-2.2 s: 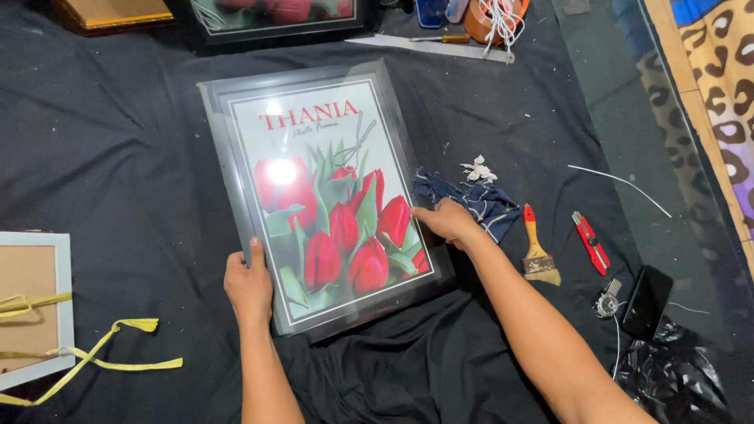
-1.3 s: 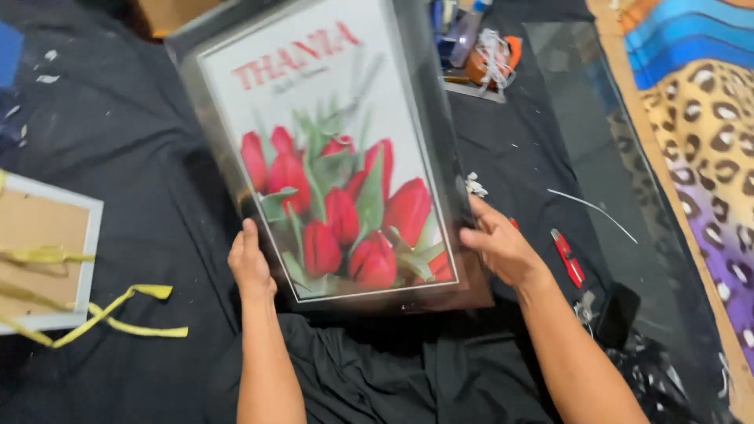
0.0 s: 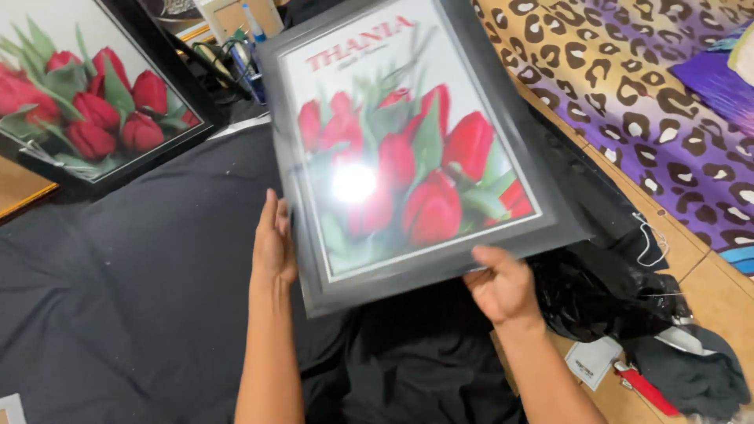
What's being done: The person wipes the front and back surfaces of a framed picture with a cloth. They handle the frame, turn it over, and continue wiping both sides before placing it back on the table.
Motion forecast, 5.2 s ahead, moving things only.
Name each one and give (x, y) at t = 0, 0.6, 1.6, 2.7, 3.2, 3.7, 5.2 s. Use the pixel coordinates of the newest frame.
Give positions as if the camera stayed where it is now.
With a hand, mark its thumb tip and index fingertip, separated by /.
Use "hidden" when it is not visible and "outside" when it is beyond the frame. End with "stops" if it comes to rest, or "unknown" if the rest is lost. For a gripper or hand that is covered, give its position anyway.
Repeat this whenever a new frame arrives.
black-framed tulip picture: (401, 147) (584, 13) (555, 47) (542, 64) (536, 64) (532, 64) (477, 102)
left hand: (265, 198)/(294, 201) (378, 266)/(335, 243) stops
right hand: (476, 256)/(474, 231) (596, 79)/(598, 73) (527, 91)/(515, 103) (498, 126)/(484, 138) (492, 132)/(476, 143) (486, 143)/(473, 152) (291, 241)/(309, 222)

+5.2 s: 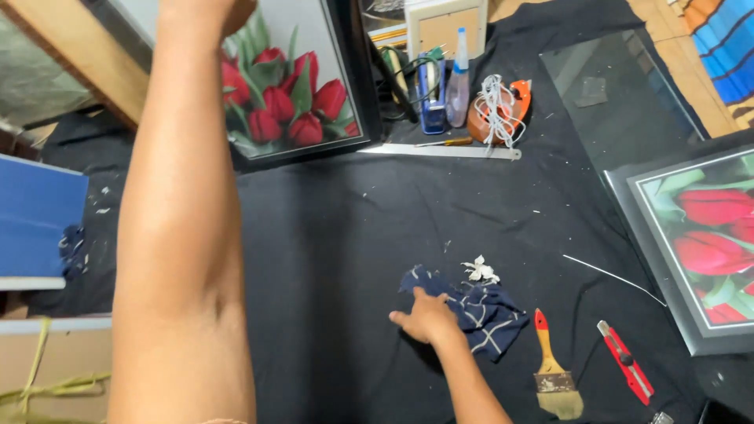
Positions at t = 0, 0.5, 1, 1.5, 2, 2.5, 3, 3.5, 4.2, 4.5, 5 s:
black-framed tulip picture: hidden hidden (255, 106) (187, 266) (260, 355) (333, 309) (295, 311) (320, 294) (333, 293) stops
navy checked cloth: (474, 309) (474, 309) (474, 309) (474, 309) (474, 309) (474, 309) (474, 309) (474, 309) (497, 309) (451, 321) outside
right hand: (394, 312)/(419, 292) (389, 307)/(411, 288) (398, 301)/(422, 278) (430, 272)/(409, 279) (415, 297)/(419, 317) (459, 266)/(472, 266) (418, 277)/(433, 275) (428, 273)/(447, 255) (462, 295)/(474, 288) (465, 294)/(467, 275) outside/(343, 405)

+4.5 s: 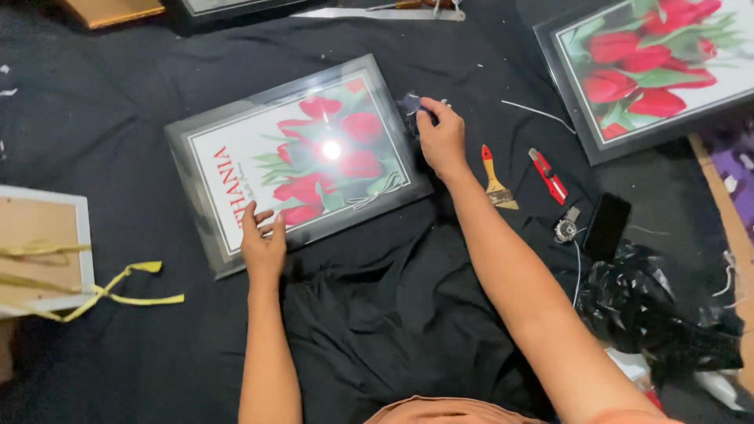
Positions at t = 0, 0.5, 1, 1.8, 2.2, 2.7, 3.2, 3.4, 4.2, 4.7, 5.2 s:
navy checked cloth: (415, 115) (324, 233) (347, 237) (339, 269) (336, 252) (303, 254) (312, 171) (319, 176) (334, 205) (342, 198) (340, 187)
left hand: (279, 217)/(251, 204) (321, 235)/(320, 229) (297, 230)/(306, 236) (327, 244)/(343, 244) (313, 243)/(313, 238) (256, 207)/(258, 197) (336, 191)/(300, 175) (339, 181)/(307, 170) (329, 231)/(300, 201) (394, 192)/(362, 180) (351, 200)/(327, 174)
right hand: (422, 113)/(423, 102) (343, 209)/(331, 178) (391, 191)/(388, 184) (341, 267)/(338, 248) (356, 229)/(365, 226) (353, 212)/(358, 209) (369, 158)/(370, 145) (385, 141)/(386, 130) (385, 121)/(385, 114) (403, 107)/(398, 100) (372, 132)/(378, 128)

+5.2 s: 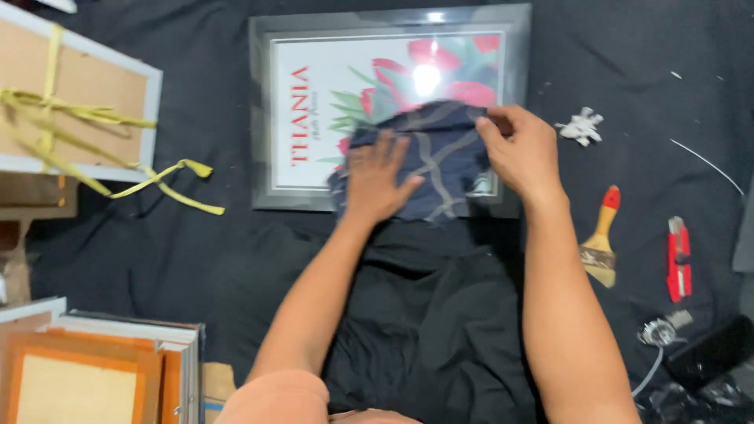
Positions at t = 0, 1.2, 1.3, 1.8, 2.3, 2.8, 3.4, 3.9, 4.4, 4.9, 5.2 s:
black-framed tulip picture: (386, 112) (374, 113) (379, 112) (382, 115) (373, 112) (376, 113) (386, 98) (380, 116) (381, 111) (391, 115) (403, 107)
navy checked cloth: (412, 163) (441, 113) (399, 111) (337, 135) (478, 96) (292, 89) (507, 56) (422, 41) (302, 89) (310, 153) (499, 176)
left hand: (419, 179)/(404, 139) (444, 141)/(432, 98) (389, 134)/(367, 97) (389, 132)/(355, 114) (475, 128)/(473, 88) (296, 103)/(256, 95) (540, 88)/(546, 49) (404, 56)/(399, 15) (303, 128)/(283, 93) (352, 193)/(329, 162) (487, 206)/(495, 166)
right hand: (480, 119)/(489, 114) (465, 113)/(491, 115) (463, 116)/(486, 122) (461, 120)/(493, 116) (470, 114)/(500, 106) (450, 128)/(485, 122) (488, 99)/(528, 92) (448, 129)/(478, 128) (440, 127)/(477, 123) (437, 131)/(455, 117) (450, 119)/(465, 109)

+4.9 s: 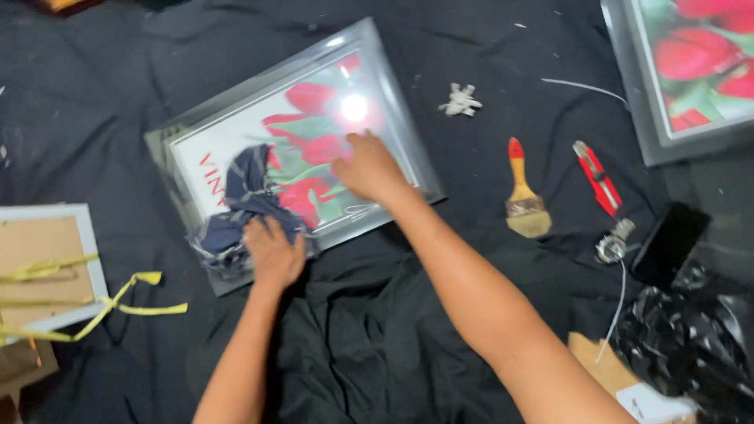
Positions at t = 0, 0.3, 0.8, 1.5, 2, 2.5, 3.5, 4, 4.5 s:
black-framed tulip picture: (295, 159) (299, 149) (330, 121) (289, 146) (297, 159) (303, 146) (297, 160) stops
navy checked cloth: (247, 218) (414, 170) (370, 72) (423, 146) (419, 156) (350, 58) (368, 184) (340, 158) (336, 175)
left hand: (301, 237)/(269, 219) (416, 200)/(406, 163) (385, 67)/(361, 30) (448, 206)/(417, 177) (417, 164)/(387, 135) (375, 49)/(341, 20) (310, 224)/(296, 228) (347, 234)/(338, 208) (258, 214)/(237, 211)
right hand: (334, 158)/(349, 138) (339, 144)/(353, 128) (346, 98)/(350, 90) (336, 121)/(346, 116) (362, 118)/(365, 119) (363, 96)/(357, 98) (356, 181)/(358, 152) (353, 158)/(359, 154) (330, 204)/(331, 171)

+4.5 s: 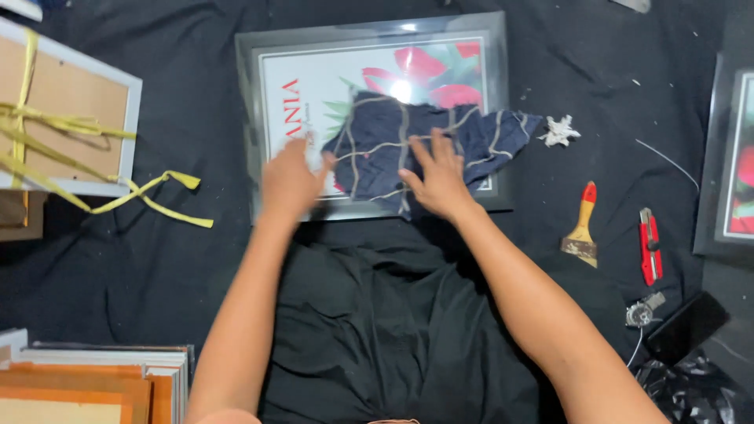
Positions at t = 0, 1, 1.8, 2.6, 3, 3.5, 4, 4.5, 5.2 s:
black-framed tulip picture: (377, 120) (351, 107) (360, 116) (363, 115) (355, 109) (358, 114) (367, 118) (360, 111) (350, 108)
navy checked cloth: (418, 147) (305, 145) (454, 57) (314, 149) (439, 178) (310, 162) (414, 179) (378, 157) (288, 58)
left hand: (333, 155)/(308, 145) (210, 114)/(228, 130) (243, 115)/(234, 116) (236, 105)/(236, 116) (235, 102)/(236, 112) (242, 101)/(243, 118) (264, 108)/(246, 116) (222, 98)/(240, 110) (207, 92)/(230, 106)
right hand: (402, 172)/(412, 141) (270, 183)/(263, 152) (442, 52)/(473, 22) (292, 219)/(287, 176) (444, 214)/(449, 177) (282, 220)/(267, 200) (421, 210)/(424, 165) (350, 214)/(341, 189) (254, 64)/(249, 33)

